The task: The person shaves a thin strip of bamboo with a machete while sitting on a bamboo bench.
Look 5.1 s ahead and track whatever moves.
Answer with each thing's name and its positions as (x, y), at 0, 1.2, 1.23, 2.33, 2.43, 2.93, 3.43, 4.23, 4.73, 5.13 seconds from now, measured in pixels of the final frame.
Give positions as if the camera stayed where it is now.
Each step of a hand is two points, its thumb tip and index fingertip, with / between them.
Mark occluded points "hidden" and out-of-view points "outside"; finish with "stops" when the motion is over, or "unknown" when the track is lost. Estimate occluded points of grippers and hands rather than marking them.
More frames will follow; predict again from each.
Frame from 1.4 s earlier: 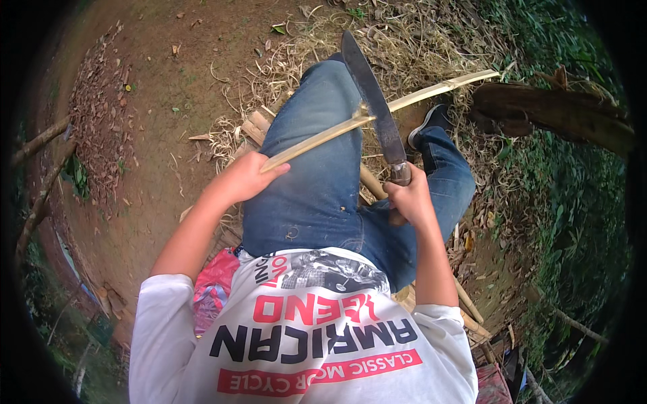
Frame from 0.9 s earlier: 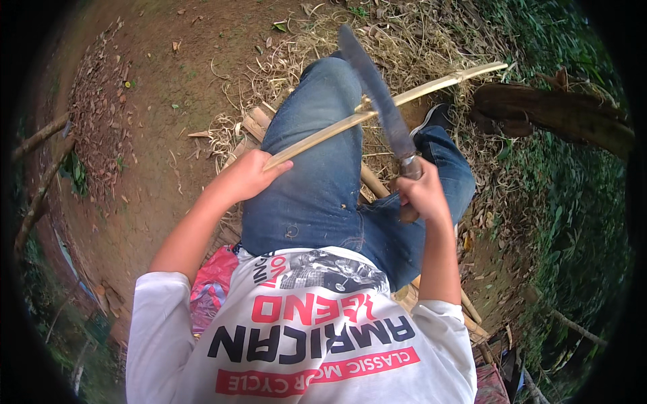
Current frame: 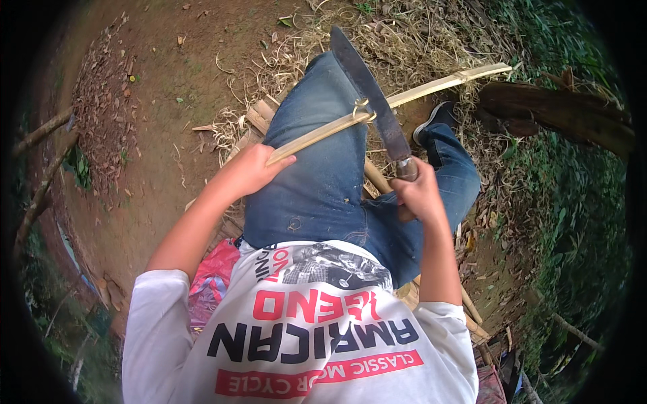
machete: (382, 113) (376, 113) (386, 110) (448, 127) (461, 133) (481, 113) (460, 138) (485, 113) (305, 133) (358, 100)
thin bamboo strip: (374, 110) (371, 110) (371, 106) outside outside (310, 71) (336, 147) (370, 123) (369, 89) (367, 93)
left hand: (292, 159)/(267, 170) (294, 159)/(269, 170) (294, 159)/(270, 170) outside/(311, 16) outside (409, 112)/(400, 127) (406, 232)/(403, 220) (235, 171)/(214, 173) (262, 187)/(245, 194) (262, 186)/(244, 195)
right hand: (392, 180)/(393, 170) (389, 181)/(390, 167) (391, 177)/(393, 164) (394, 185)/(407, 184) (398, 193)/(410, 190) (423, 177)/(442, 165) (449, 209)/(457, 210) (472, 172)/(485, 170) (357, 172)/(366, 161) (399, 150)/(403, 143)

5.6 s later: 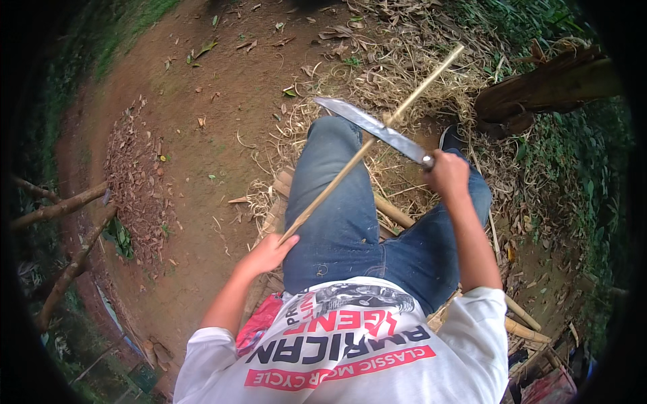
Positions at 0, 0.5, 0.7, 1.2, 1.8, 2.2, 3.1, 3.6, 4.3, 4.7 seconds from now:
machete: (387, 135) (407, 117) (320, 180) (335, 175) (394, 125) (533, 157) (451, 175) (325, 190) (481, 97) (348, 155)
thin bamboo strip: (368, 145) (376, 140) (386, 142) (386, 137) (378, 123) (377, 117) (372, 135) (380, 157) (388, 152) (396, 138)
left hand: (296, 238)/(287, 249) (301, 232)/(292, 243) (303, 235)/(293, 246) (298, 234)/(287, 243) (295, 236)/(289, 230) (295, 227)/(278, 235) (290, 227)/(282, 224) (295, 242)/(284, 242) (302, 231)/(289, 232) (307, 226)/(288, 223)
right hand: (417, 175)/(424, 173) (435, 159)/(442, 158) (388, 186)/(391, 183) (405, 177)/(408, 176) (444, 153)/(447, 151) (501, 189)/(501, 201) (429, 227)/(432, 235) (350, 225)/(373, 223) (483, 150)/(486, 173) (391, 208)/(395, 201)

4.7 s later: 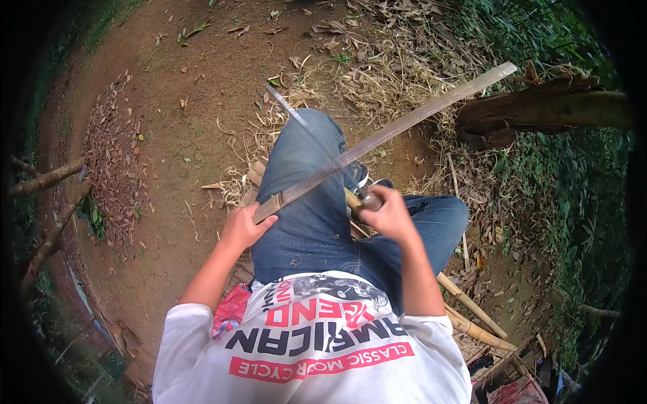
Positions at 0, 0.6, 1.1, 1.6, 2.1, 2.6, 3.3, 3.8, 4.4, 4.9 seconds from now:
machete: (326, 151) (359, 142) (423, 111) (382, 131) (455, 103) (411, 110) (412, 113) (390, 113) (411, 103) (393, 112)
thin bamboo strip: (376, 138) (371, 137) (372, 137) (372, 127) (375, 130) (367, 127) (371, 127) (362, 123) stops
left hand: (278, 218)/(260, 214) (277, 211)/(262, 212) (277, 208)/(264, 211) (278, 207)/(263, 215) (279, 206)/(264, 212) (280, 205)/(265, 213) stops
right hand: (364, 208)/(368, 202) (388, 193)/(389, 183) (420, 171)/(425, 166) (414, 182)/(414, 174) (440, 169)/(443, 165) (422, 170)/(423, 163) (423, 175)/(425, 169) (402, 174)/(405, 167) (412, 170)/(413, 165) (410, 176)/(411, 169)

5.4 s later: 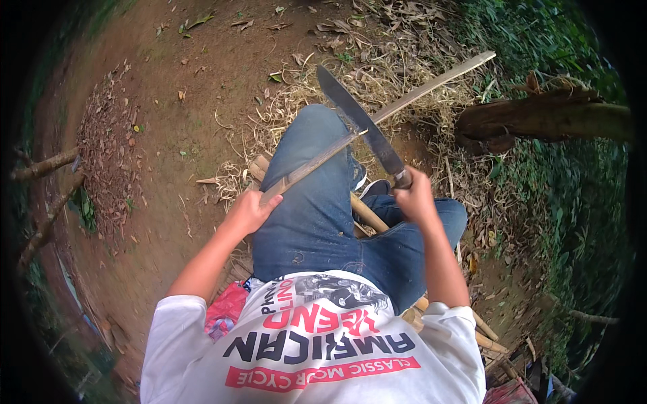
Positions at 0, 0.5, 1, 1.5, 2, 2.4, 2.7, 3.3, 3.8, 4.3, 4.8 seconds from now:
machete: (368, 131) (372, 126) (358, 141) (325, 166) (337, 165) (333, 174) (338, 181) (345, 181) (343, 196) (351, 189) (345, 189)
thin bamboo strip: (370, 123) (368, 122) (362, 122) (364, 123) (378, 117) (382, 124) (391, 134) (393, 138) (390, 138) (386, 130) (381, 131)
left hand: (282, 196)/(264, 205) (284, 195)/(263, 206) (285, 196)/(261, 209) (287, 197)/(268, 207) (298, 203)/(279, 204) (304, 208)/(285, 206) (312, 210)/(288, 209) (317, 214)/(295, 208) (320, 216)/(293, 208) (320, 217)/(291, 210) (323, 217)/(296, 210)
right hand: (401, 182)/(403, 177) (387, 186)/(388, 180) (378, 196)/(377, 186) (362, 212)/(363, 198) (374, 223)/(376, 216) (374, 225)/(372, 216) (376, 226)/(375, 217) (378, 233)/(376, 225) (372, 249)/(373, 240) (374, 250)/(375, 239) (375, 245)/(374, 232)

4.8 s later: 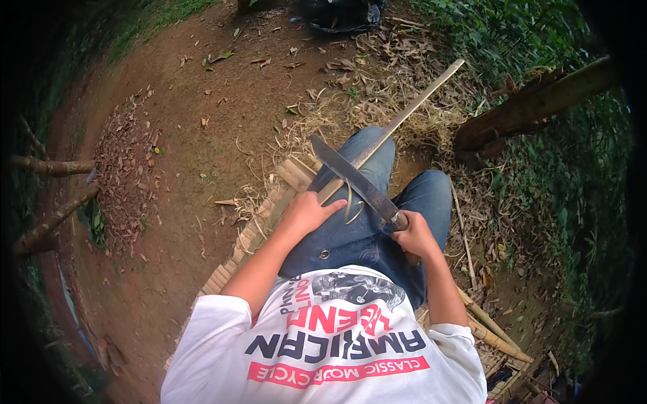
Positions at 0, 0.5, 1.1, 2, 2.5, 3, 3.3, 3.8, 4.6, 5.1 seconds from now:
machete: (362, 185) (360, 190) (439, 174) (407, 155) (341, 154) (330, 171) (356, 176) (376, 133) (361, 137) (387, 138)
thin bamboo strip: (389, 130) (388, 130) (391, 106) (394, 154) (384, 145) (389, 150) (392, 149) (393, 142) (386, 139) (385, 135)
left hand: (345, 205)/(319, 206) (343, 205)/(320, 202) (304, 177)/(294, 172) (310, 216)/(301, 210) (311, 209)/(299, 209) (316, 204)/(306, 211) (319, 203)/(307, 213) (318, 202)/(308, 212) (315, 203)/(299, 215) (326, 206)/(305, 217)
right hand: (392, 233)/(390, 223) (386, 241)/(385, 230) (409, 226)/(416, 227) (403, 205)/(413, 205) (364, 197)/(374, 185) (370, 192)/(389, 183) (397, 189)/(412, 179) (394, 162)/(409, 174) (387, 158)/(401, 172) (414, 151)/(432, 155)

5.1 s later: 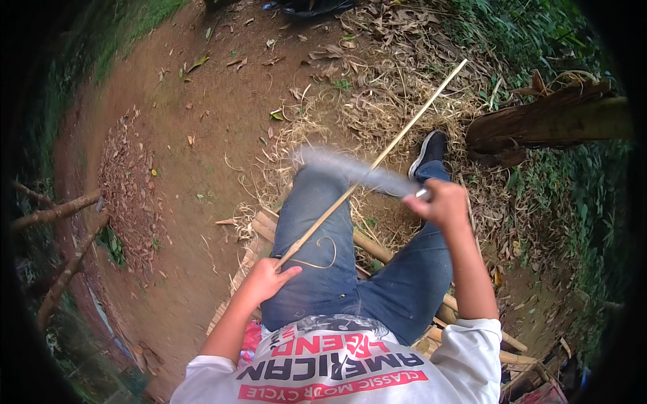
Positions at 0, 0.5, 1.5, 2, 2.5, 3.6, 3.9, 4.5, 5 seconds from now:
machete: (371, 178) (327, 189) (323, 187) (362, 187) (339, 192) (430, 131) (428, 147) (431, 146) (451, 129)
thin bamboo strip: (371, 168) (376, 172) (375, 176) (379, 181) (383, 184) (390, 183) (381, 176) (383, 184) (383, 182)
right hand: (404, 198)/(430, 195) (356, 225)/(380, 224) (357, 217)/(379, 215) (393, 208)/(423, 203) (368, 220)/(397, 220) (445, 180)/(449, 181) (419, 207)/(428, 204) (434, 215)/(442, 210) (451, 201)/(459, 198)

